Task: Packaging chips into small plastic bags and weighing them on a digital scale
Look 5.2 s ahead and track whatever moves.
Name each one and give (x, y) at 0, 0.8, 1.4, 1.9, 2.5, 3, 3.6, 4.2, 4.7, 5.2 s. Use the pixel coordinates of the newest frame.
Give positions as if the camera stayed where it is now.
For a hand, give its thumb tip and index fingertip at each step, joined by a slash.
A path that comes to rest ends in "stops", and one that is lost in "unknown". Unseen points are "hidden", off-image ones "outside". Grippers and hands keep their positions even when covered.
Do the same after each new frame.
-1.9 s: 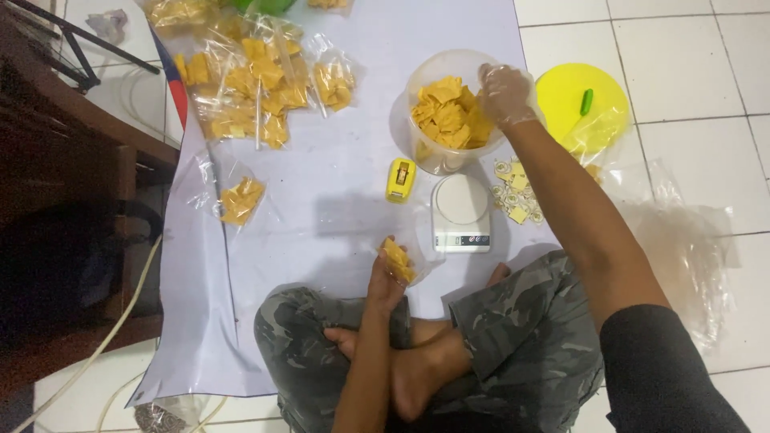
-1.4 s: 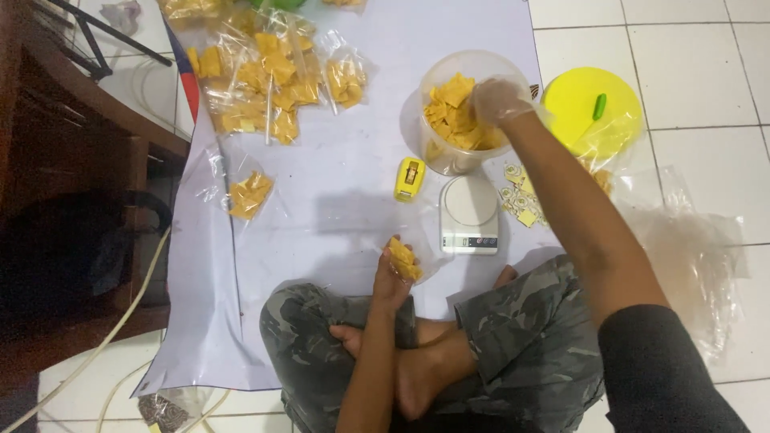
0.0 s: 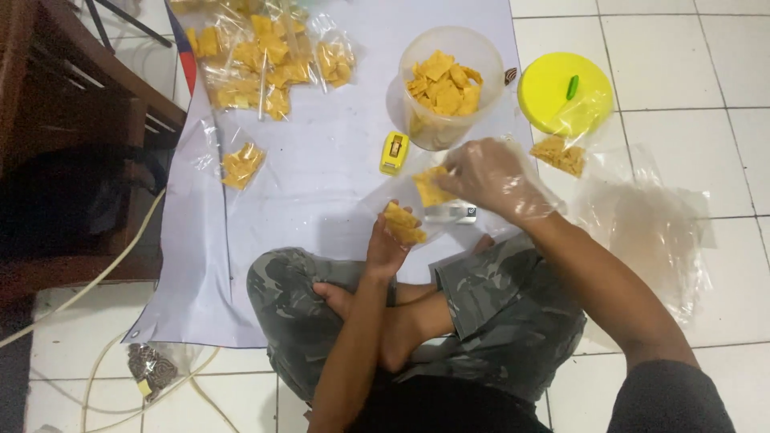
clear plastic bag of chips: (407, 216) (431, 224) (433, 223) (446, 224) (446, 227) (437, 225) (452, 220) (447, 215) (426, 237) (419, 237)
square yellow chip: (433, 185) (440, 220) (443, 196) (449, 209) (438, 192) (433, 195) (440, 222) hidden hidden hidden
left hand: (379, 212)/(394, 201) (412, 215)/(420, 200) (414, 215)/(417, 195) (435, 217)/(440, 206) (453, 224)/(450, 214) (407, 220)/(430, 198) (446, 240)/(439, 204) (387, 233)/(404, 190) (374, 206)/(396, 209) (381, 212)/(395, 214)
right hand: (440, 179)/(453, 175) (474, 225)/(466, 213) (454, 190)/(470, 176) (465, 203)/(468, 193) (453, 194)/(467, 186) (461, 209)/(457, 204) (520, 177)/(488, 167) (482, 189)/(464, 196) (466, 208)/(440, 207) (458, 237)/(486, 172)

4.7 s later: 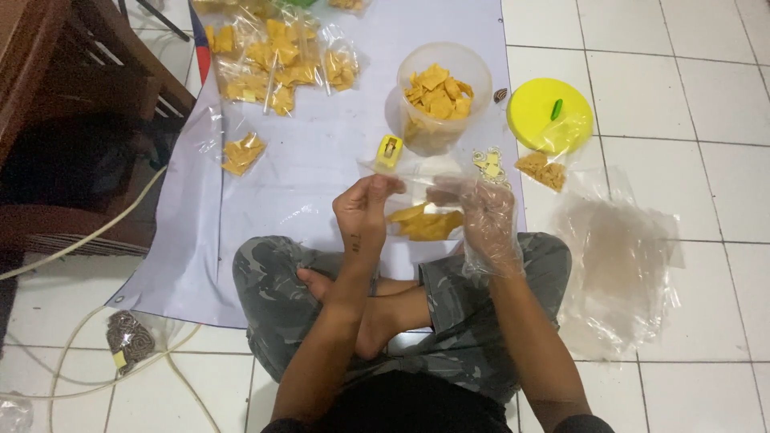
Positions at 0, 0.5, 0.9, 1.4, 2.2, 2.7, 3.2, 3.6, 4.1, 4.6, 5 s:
clear plastic bag of chips: (423, 209) (417, 205) (404, 206) (416, 210) (422, 198) (416, 208) (409, 207) (418, 212) (424, 204) stops
left hand: (378, 177)/(398, 184) (385, 179)/(397, 185) (384, 178)/(390, 189) (371, 174)/(389, 186) (374, 172)/(382, 178) (369, 189)/(381, 195) (375, 190)/(371, 170) (371, 185)/(385, 180) (381, 187)/(389, 178) (379, 187)/(395, 186) (379, 188)/(387, 177)
right hand: (460, 182)/(437, 182) (453, 202)/(479, 144) (463, 211)/(450, 203) (495, 165)/(488, 158) (454, 176)/(446, 169) (469, 175)/(455, 177) (454, 197)/(457, 165) (466, 191)/(461, 188) (463, 188)/(465, 166) (471, 182)/(458, 178) (460, 185)/(459, 162)

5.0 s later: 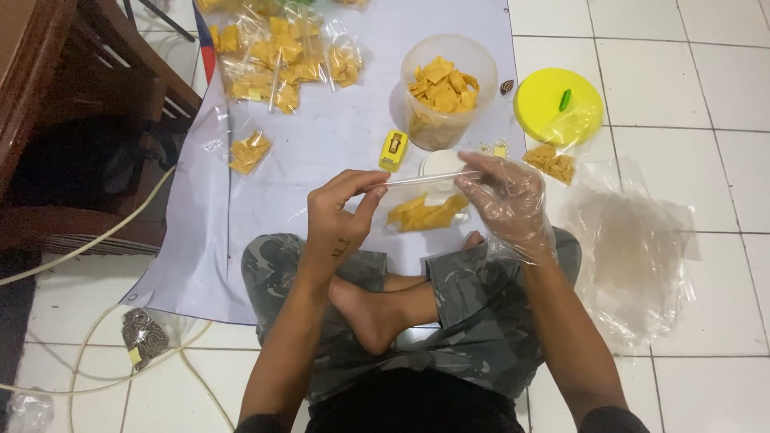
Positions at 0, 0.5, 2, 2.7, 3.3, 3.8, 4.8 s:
clear plastic bag of chips: (426, 206) (424, 204) (422, 211) (423, 216) (485, 158) (457, 166) (455, 170)
left hand: (380, 184)/(388, 174) (374, 185)/(394, 182) (396, 190)/(403, 190) (401, 186)/(406, 187) (298, 248)/(266, 231) (372, 170)/(363, 165) (391, 159)/(388, 163)
right hand: (462, 180)/(461, 157) (465, 188)/(458, 176) (449, 208)/(455, 187) (449, 201)/(435, 195) (509, 151)/(504, 149) (477, 161)/(475, 157) (468, 164)/(466, 161)

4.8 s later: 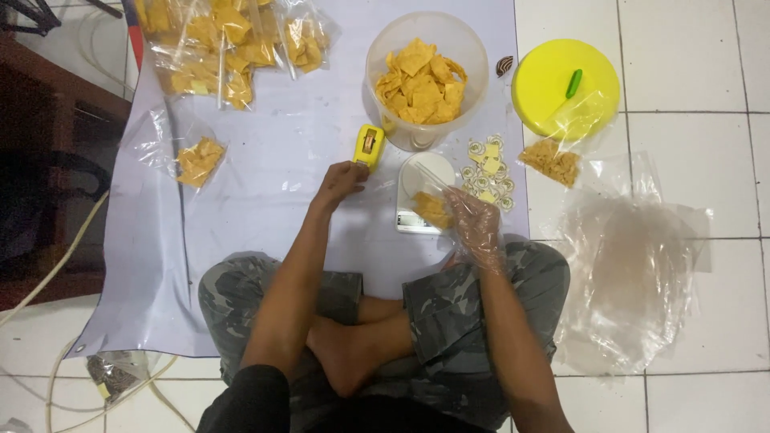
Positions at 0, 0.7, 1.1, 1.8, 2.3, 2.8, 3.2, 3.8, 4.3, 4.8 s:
clear plastic bag of chips: (434, 202) (435, 206) (427, 212) (405, 272) (406, 288) (405, 292) (407, 299) (404, 316) (393, 317) (306, 185)
left hand: (365, 170)/(363, 171) (361, 175)/(365, 184) (357, 186)/(365, 195) (387, 274)/(393, 258) (390, 283)/(394, 252) (388, 283)/(391, 257) (386, 292)/(376, 259) (391, 326)/(392, 307) (381, 312)/(372, 307) (285, 191)/(286, 201)
right hand: (450, 196)/(449, 190) (449, 198)/(450, 192) (446, 203)/(443, 193) (415, 277)/(410, 260) (409, 308)/(398, 290) (409, 314)/(398, 295) (413, 316)/(400, 298) (415, 325)/(403, 307) (405, 340)/(402, 310) (626, 274)/(635, 261)

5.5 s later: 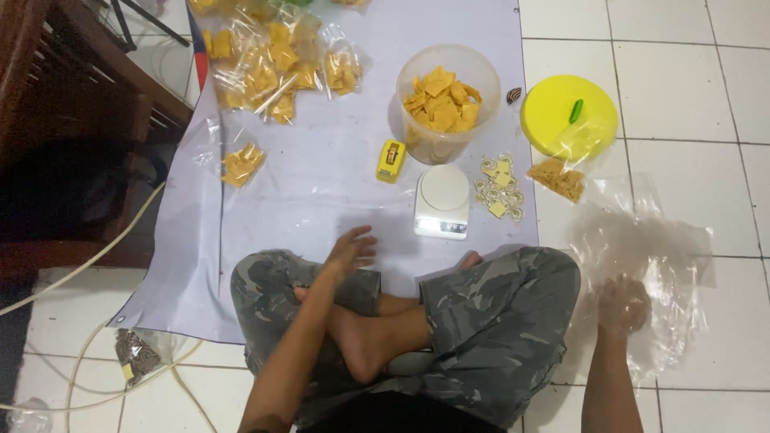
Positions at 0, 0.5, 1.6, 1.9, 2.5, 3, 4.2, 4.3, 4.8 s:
clear plastic bag: hidden (623, 278) (441, 245) (437, 257) (429, 275) (383, 287) (358, 214) (356, 213) (376, 181)
left hand: (370, 241)/(370, 228) (365, 243)/(364, 235) (409, 241)/(419, 228) (391, 240)/(400, 238) (381, 270)/(375, 267) (396, 299)/(378, 291) (355, 234)/(358, 220) (352, 232)/(354, 218) (377, 199)/(372, 184)
right hand: (615, 278)/(621, 282) (600, 275)/(620, 268) (545, 237)/(489, 230) (483, 249)/(478, 245) (481, 270)/(501, 250) (388, 348)/(397, 286) (458, 85)/(462, 87) (467, 77)/(461, 78) (426, 185)/(429, 182)

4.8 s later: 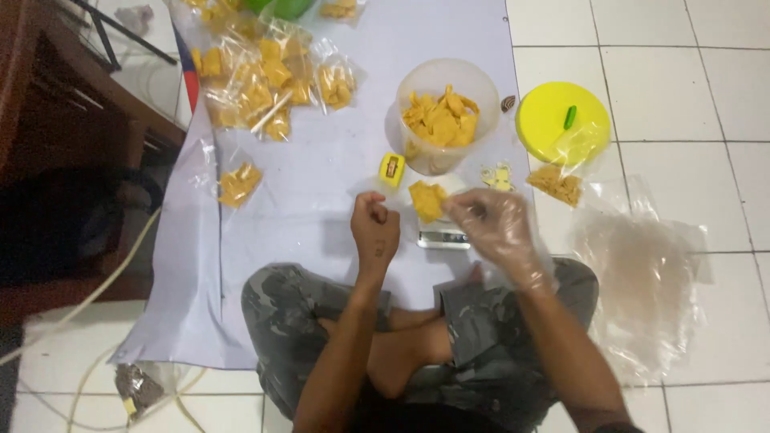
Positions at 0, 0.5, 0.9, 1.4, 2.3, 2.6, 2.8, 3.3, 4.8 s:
clear plastic bag: (387, 200) (395, 214) (397, 211) (397, 206) (411, 219) (402, 231) (399, 231) (406, 237) (378, 233)
yellow chip: (427, 200) (405, 237) (401, 222) hidden hidden (382, 250) (377, 247) (395, 260) (378, 255)
yellow chip: hidden hidden hidden hidden hidden (386, 207) (381, 207) (383, 229) (362, 237)
left hand: (390, 218)/(384, 203) (390, 222)/(386, 205) (387, 219)/(382, 200) (388, 214)/(383, 198) (404, 225)/(398, 201) (352, 218)/(336, 202) (340, 208)/(359, 197) (386, 234)/(392, 222) (352, 229)/(362, 225)
right hand: (445, 207)/(448, 205) (415, 246)/(420, 241) (470, 147)/(476, 153) (459, 124)/(458, 123) (404, 208)/(405, 199) (408, 204)/(404, 199) (403, 199)/(401, 195) (418, 205)/(407, 193) (448, 134)/(447, 128)

